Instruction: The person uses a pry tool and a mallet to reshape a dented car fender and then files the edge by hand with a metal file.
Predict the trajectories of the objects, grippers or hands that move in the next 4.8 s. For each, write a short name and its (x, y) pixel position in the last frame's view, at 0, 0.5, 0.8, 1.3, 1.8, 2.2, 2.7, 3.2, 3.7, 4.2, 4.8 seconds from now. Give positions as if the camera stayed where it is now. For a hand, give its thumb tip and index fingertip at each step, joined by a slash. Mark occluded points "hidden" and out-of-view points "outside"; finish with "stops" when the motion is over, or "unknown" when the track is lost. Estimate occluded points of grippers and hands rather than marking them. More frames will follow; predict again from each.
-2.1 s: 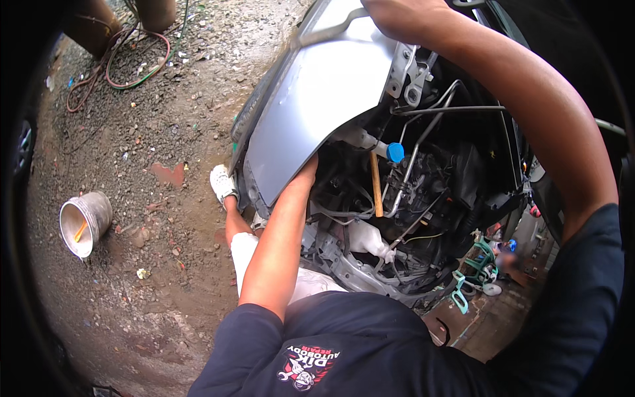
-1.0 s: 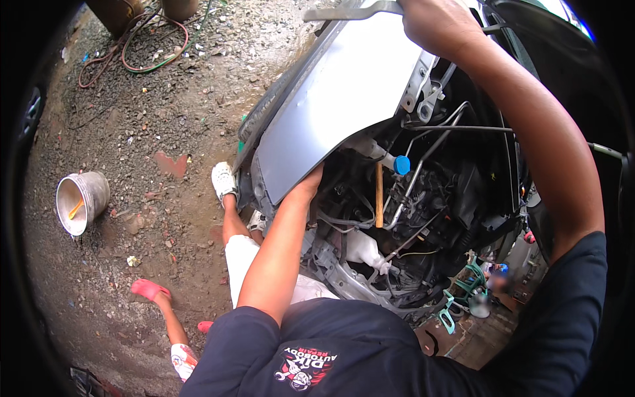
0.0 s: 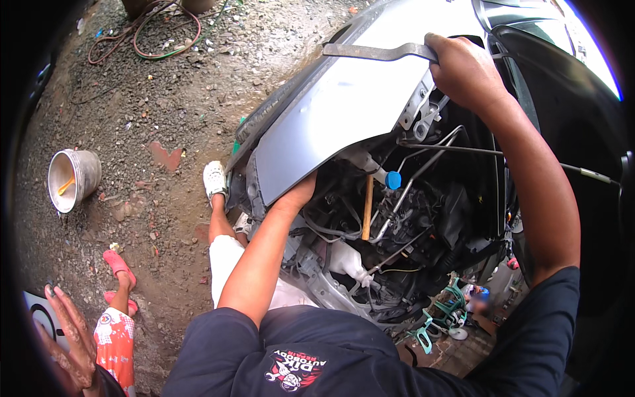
bent flat metal slapping file: (383, 54) (348, 39) (365, 72) (362, 66) (362, 67) (355, 44) (346, 44) (353, 41) (355, 43) (365, 52) (368, 44)
right hand: (439, 60)/(435, 50) (411, 50)/(401, 39) (410, 58)/(408, 52) (408, 52)/(405, 48) (409, 60)/(408, 53) (411, 50)/(411, 47) (401, 43)/(399, 40) (411, 47)/(407, 43) (412, 48)/(408, 43) (417, 54)/(414, 52) (413, 43)/(412, 39)

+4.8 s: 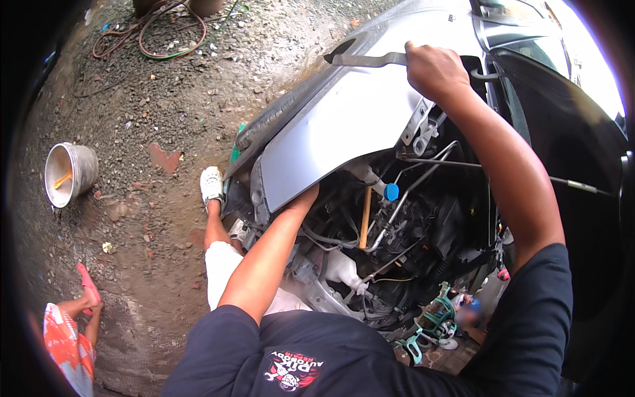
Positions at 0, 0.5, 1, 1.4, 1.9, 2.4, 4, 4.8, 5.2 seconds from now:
bent flat metal slapping file: (375, 61) (381, 57) (376, 60) (371, 75) (369, 77) (362, 43) (355, 70) (350, 63) (364, 93)
left hand: (314, 162)/(310, 154) (315, 158)/(314, 153) (320, 157)/(318, 152) (321, 155)/(320, 151) (319, 160)/(316, 156) (317, 176)/(311, 167) (303, 186)/(301, 184) (301, 185)/(304, 169) (308, 187)/(312, 171)
right hand: (418, 62)/(416, 58) (425, 61)/(423, 56) (419, 63)/(421, 61) (417, 76)/(417, 73) (415, 72)/(414, 69) (398, 64)/(388, 37) (392, 70)/(389, 60) (405, 73)/(393, 55) (415, 89)/(406, 80)

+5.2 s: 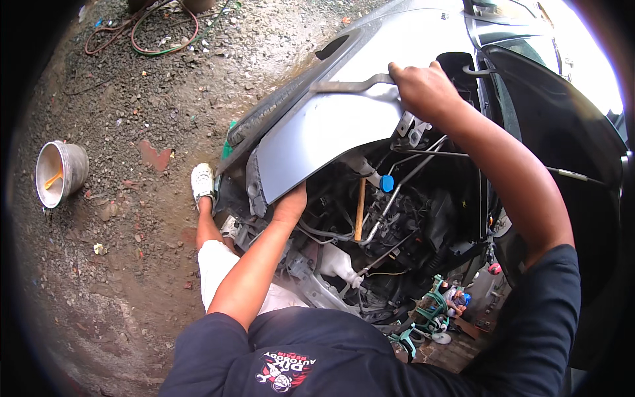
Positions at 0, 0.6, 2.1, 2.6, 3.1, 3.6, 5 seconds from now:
bent flat metal slapping file: (355, 86) (355, 63) (355, 68) (360, 69) (357, 69) (356, 77) (364, 69)
left hand: (299, 181)/(302, 165) (298, 176)/(297, 162) (301, 180)/(302, 163) (302, 182)/(305, 165) (308, 167)/(306, 157) (309, 164)/(308, 154) (305, 167)/(304, 157)
right hand: (406, 82)/(397, 73) (403, 70)/(398, 59) (408, 75)/(395, 62) (411, 71)/(403, 63) (406, 70)/(398, 59) (407, 75)/(400, 63) (417, 78)/(407, 64)

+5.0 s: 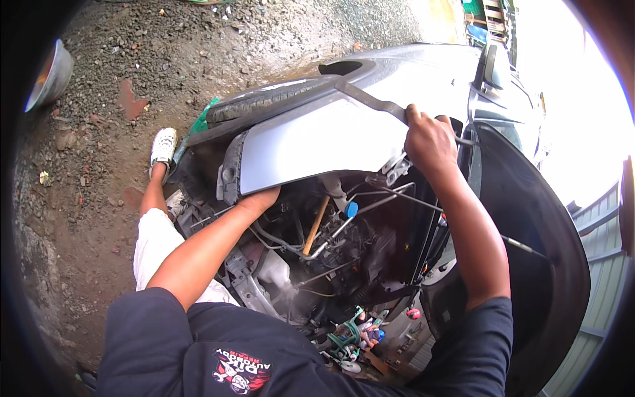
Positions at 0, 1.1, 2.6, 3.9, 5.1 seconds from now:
bent flat metal slapping file: (375, 102) (366, 92) (251, 260) hidden (139, 246)
long dark metal pry bar: hidden hidden (100, 262) hidden (80, 354)
left hand: (281, 168)/(283, 159) (274, 168)/(273, 156) (105, 289)/(91, 276) (131, 374)/(136, 375) (98, 363)/(80, 352)
right hand: (417, 129)/(413, 113) (415, 120)/(406, 106) (253, 281)/(256, 268) (167, 262)/(169, 251) (160, 266)/(164, 261)

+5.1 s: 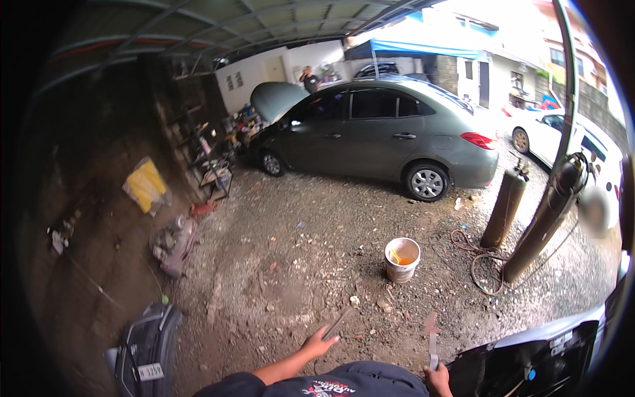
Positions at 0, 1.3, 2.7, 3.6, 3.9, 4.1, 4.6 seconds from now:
bent flat metal slapping file: (434, 351) (394, 268) (475, 321) (528, 321) (528, 322) (526, 330) (530, 323)
long dark metal pry bar: (336, 325) (491, 360) (506, 367) (505, 366) (507, 364) (506, 364) hidden
left hand: (339, 338)/(327, 326) (396, 281)/(403, 289) (465, 323)/(469, 317) (518, 318)/(520, 319) (518, 326)/(521, 325) (516, 334)/(519, 329) (520, 328)/(523, 326)
right hand: (426, 369)/(430, 370) (492, 357)/(486, 354) (505, 367)/(508, 365) (505, 365)/(507, 364) (508, 363)/(510, 364) stops

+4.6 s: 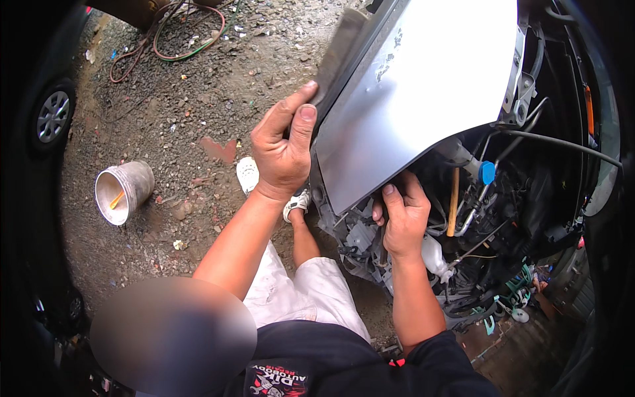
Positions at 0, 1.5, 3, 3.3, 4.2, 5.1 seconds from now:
bent flat metal slapping file: (332, 67) (347, 88) (304, 63) (365, 89) (367, 91) (351, 93)
long dark metal pry bar: hidden (387, 183) (380, 220) (393, 234) hidden hidden
left hand: (326, 111)/(324, 91) (313, 113)/(322, 103) (286, 108)/(291, 90) (336, 120)/(340, 103) (338, 120)/(346, 105) (324, 123)/(332, 111)
right hand: (388, 182)/(384, 168) (377, 185)/(379, 164) (380, 171)/(371, 165) (392, 160)/(380, 158) (381, 161)/(375, 156) (367, 164)/(362, 156)

